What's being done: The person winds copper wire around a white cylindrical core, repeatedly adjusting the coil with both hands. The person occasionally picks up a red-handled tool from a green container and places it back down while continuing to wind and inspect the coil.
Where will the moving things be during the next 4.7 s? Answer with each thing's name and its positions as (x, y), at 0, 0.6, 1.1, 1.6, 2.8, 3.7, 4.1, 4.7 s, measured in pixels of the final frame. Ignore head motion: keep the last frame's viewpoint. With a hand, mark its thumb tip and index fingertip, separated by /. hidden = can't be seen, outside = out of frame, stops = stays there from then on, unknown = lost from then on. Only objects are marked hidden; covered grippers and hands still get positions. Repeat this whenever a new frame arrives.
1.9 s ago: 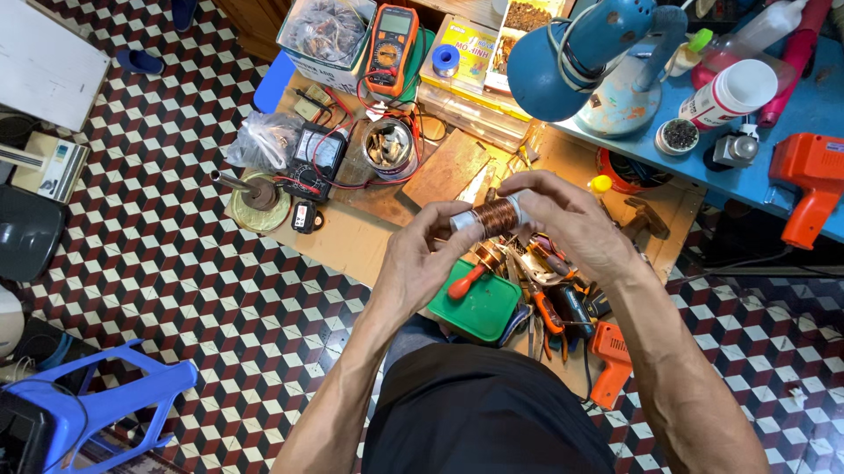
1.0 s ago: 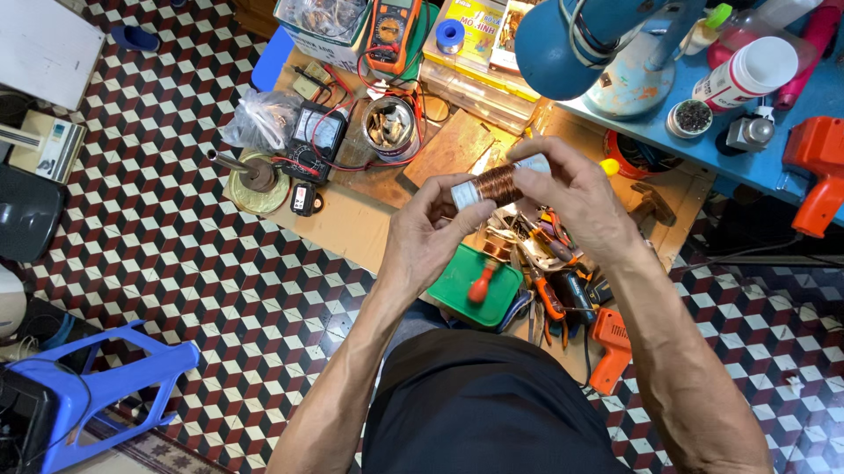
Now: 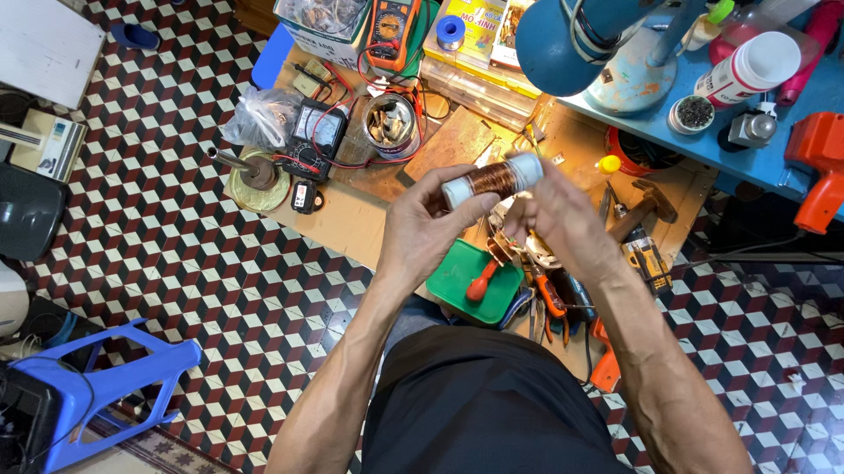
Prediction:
white cylindrical core wound with copper wire: (492, 180) (476, 255) (495, 253) (481, 251) (523, 289) (507, 269) (508, 268) (527, 258)
small bobbin of copper wire: (501, 248) hidden hidden hidden (489, 262) (479, 261) stops
left hand: (489, 204)/(478, 173) (476, 265)/(463, 244) (483, 263)/(484, 246) (483, 261)/(465, 244) (501, 291)/(480, 262) (499, 282)/(472, 264) (490, 279)/(477, 276) (486, 283)/(470, 265)
right hand: (520, 196)/(504, 182) (496, 235)/(498, 237) (494, 249)/(491, 242) (496, 257)/(494, 255) (512, 282)/(518, 278) (492, 265)/(505, 262) (492, 263)/(508, 261) (510, 250)/(525, 248)

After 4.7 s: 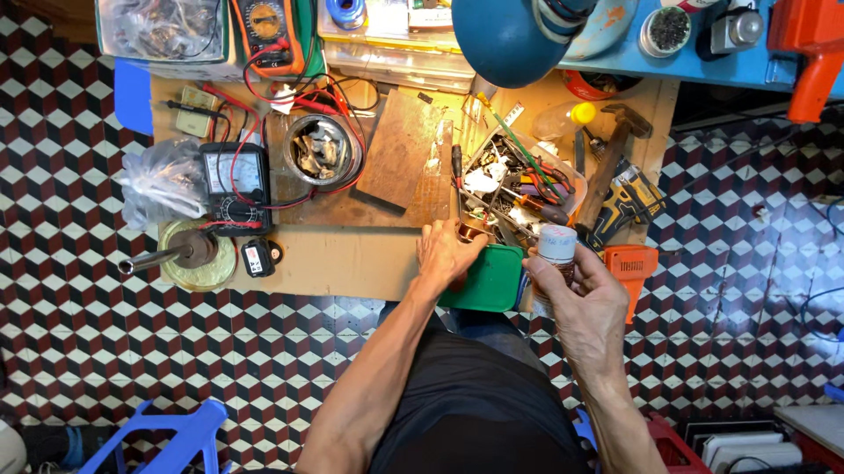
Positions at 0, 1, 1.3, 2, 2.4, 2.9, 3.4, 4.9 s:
white cylindrical core wound with copper wire: (554, 259) (607, 306) (618, 307) (656, 316) (676, 284) (655, 271) (499, 259) (464, 252)
small bobbin of copper wire: (472, 228) (478, 232) (480, 229) (478, 222) (497, 229) (497, 229) hidden hidden
left hand: (485, 242)/(458, 224) (498, 249)/(468, 232) (499, 246)/(465, 225) (496, 240)/(451, 219) (610, 353)/(594, 283) (625, 318)/(615, 265) (494, 299)/(479, 255) (479, 262)/(458, 265)
right hand: (536, 262)/(544, 241) (590, 301)/(600, 266) (601, 304)/(611, 267) (643, 307)/(652, 277) (650, 271)/(687, 258) (646, 266)/(643, 238) (538, 278)/(520, 261) (481, 238)/(476, 248)

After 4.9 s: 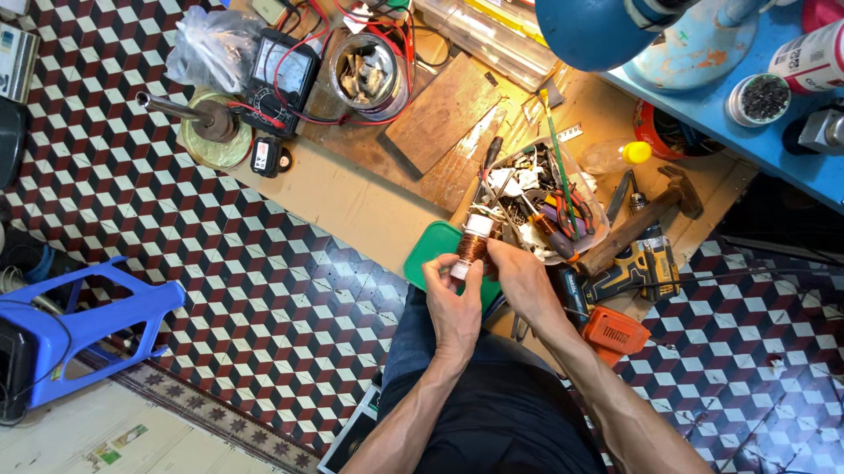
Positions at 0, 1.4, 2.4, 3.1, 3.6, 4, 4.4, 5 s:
white cylindrical core wound with copper wire: (471, 246) (520, 250) (521, 255) (539, 271) (564, 284) (579, 317) (584, 375) (537, 302)
small bobbin of copper wire: hidden (490, 224) (485, 222) (484, 218) (481, 215) (478, 223) (479, 219) (394, 164)
left hand: (480, 262)/(459, 257) (499, 237)/(477, 205) (500, 240)/(469, 208) (497, 238)/(471, 206) (496, 232)/(464, 202) (490, 234)/(469, 193) (491, 237)/(475, 197) (465, 339)/(485, 264)
right hand: (493, 243)/(485, 254) (509, 246)/(512, 241) (506, 254)/(514, 234) (529, 268)/(535, 240) (555, 284)/(566, 252) (569, 310)/(586, 280) (574, 363)/(604, 327) (545, 282)/(569, 261)

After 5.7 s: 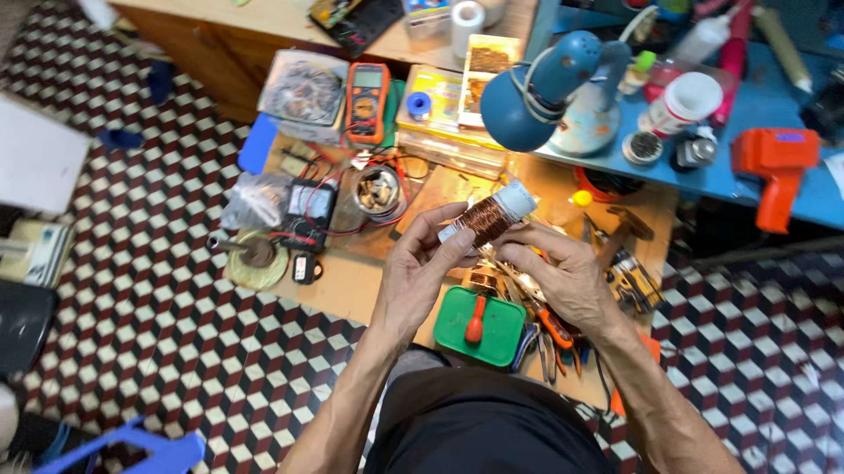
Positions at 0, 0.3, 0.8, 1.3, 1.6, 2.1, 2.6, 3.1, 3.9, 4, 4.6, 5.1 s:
white cylindrical core wound with copper wire: (485, 219) (455, 246) (462, 299) (413, 356) (386, 286) (451, 361) (453, 295) (459, 280) (464, 276) (459, 274) (467, 253) (465, 247)
left hand: (467, 237)/(466, 209) (436, 269)/(434, 240) (436, 323)/(442, 290) (421, 350)/(405, 351) (389, 293)/(374, 287) (457, 356)/(439, 350) (438, 303)/(436, 302) (448, 291)/(441, 285) (447, 280)/(452, 276) (461, 284)/(450, 271) (468, 264)/(458, 253) (460, 254)/(455, 238)
right hand: (510, 253)/(498, 240) (477, 270)/(472, 261) (475, 300)/(470, 288) (478, 283)/(474, 273) (487, 311)/(482, 305) (482, 307)/(475, 298) (477, 306)/(474, 298) (479, 293)/(472, 285) (477, 267)/(470, 259) (474, 264)/(472, 259) (485, 247)/(482, 240) (482, 238)/(475, 222)

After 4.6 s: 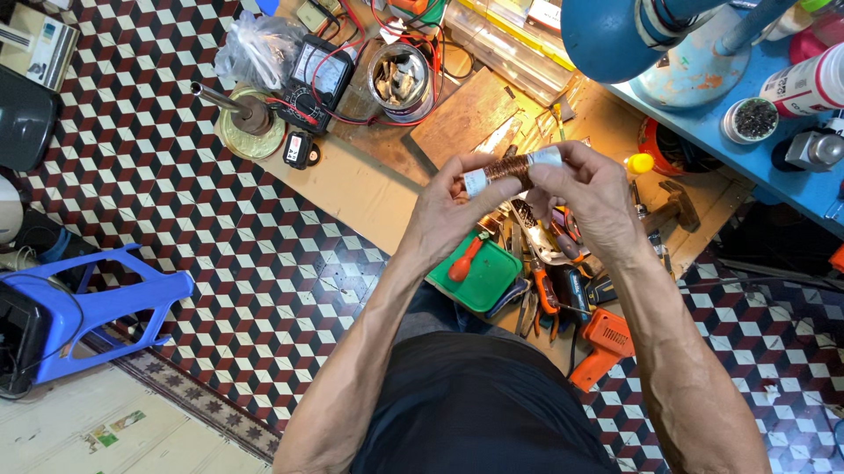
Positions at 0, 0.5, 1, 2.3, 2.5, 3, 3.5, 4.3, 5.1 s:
white cylindrical core wound with copper wire: (510, 171) (513, 163) (519, 153) (523, 133) (528, 136) (522, 127) (520, 112) (530, 106) (533, 115)
left hand: (508, 185)/(499, 169) (505, 169)/(503, 148) (519, 171)/(503, 133) (513, 159)/(506, 115) (512, 168)/(507, 109) (485, 142)/(489, 104) (473, 112)/(478, 87) (482, 99)/(482, 88) (509, 148)/(507, 91)
right hand: (535, 170)/(533, 162) (540, 157)/(537, 133) (554, 148)/(546, 124) (556, 136)/(558, 102) (569, 125)/(557, 102) (567, 123)/(560, 97) (566, 125)/(554, 90) (580, 113)/(568, 79) (578, 105)/(565, 81)

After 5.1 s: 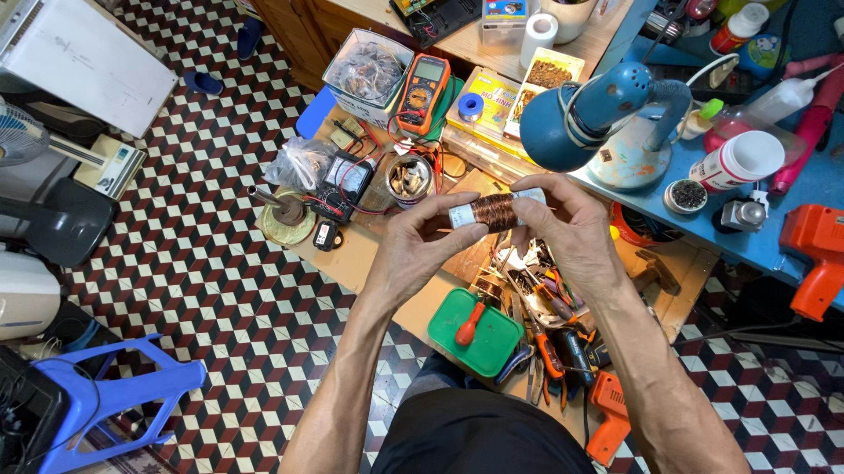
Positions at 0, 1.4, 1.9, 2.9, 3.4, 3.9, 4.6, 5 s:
white cylindrical core wound with copper wire: (496, 212) (486, 204) (484, 212) (473, 200) (472, 184) (482, 192) (497, 188) (508, 192)
left hand: (480, 233)/(478, 198) (450, 209)/(451, 201) (453, 209)/(447, 205) (443, 216)/(440, 183) (441, 192)/(443, 175) (446, 188)/(447, 176) (465, 191)/(471, 183) (472, 191)/(482, 190)
right hand: (523, 203)/(515, 190) (521, 208)/(514, 184) (508, 191)/(502, 187) (508, 181)/(502, 182) (514, 191)/(509, 171) (509, 200)/(512, 172) (525, 198)/(532, 171) (538, 200)/(544, 180)

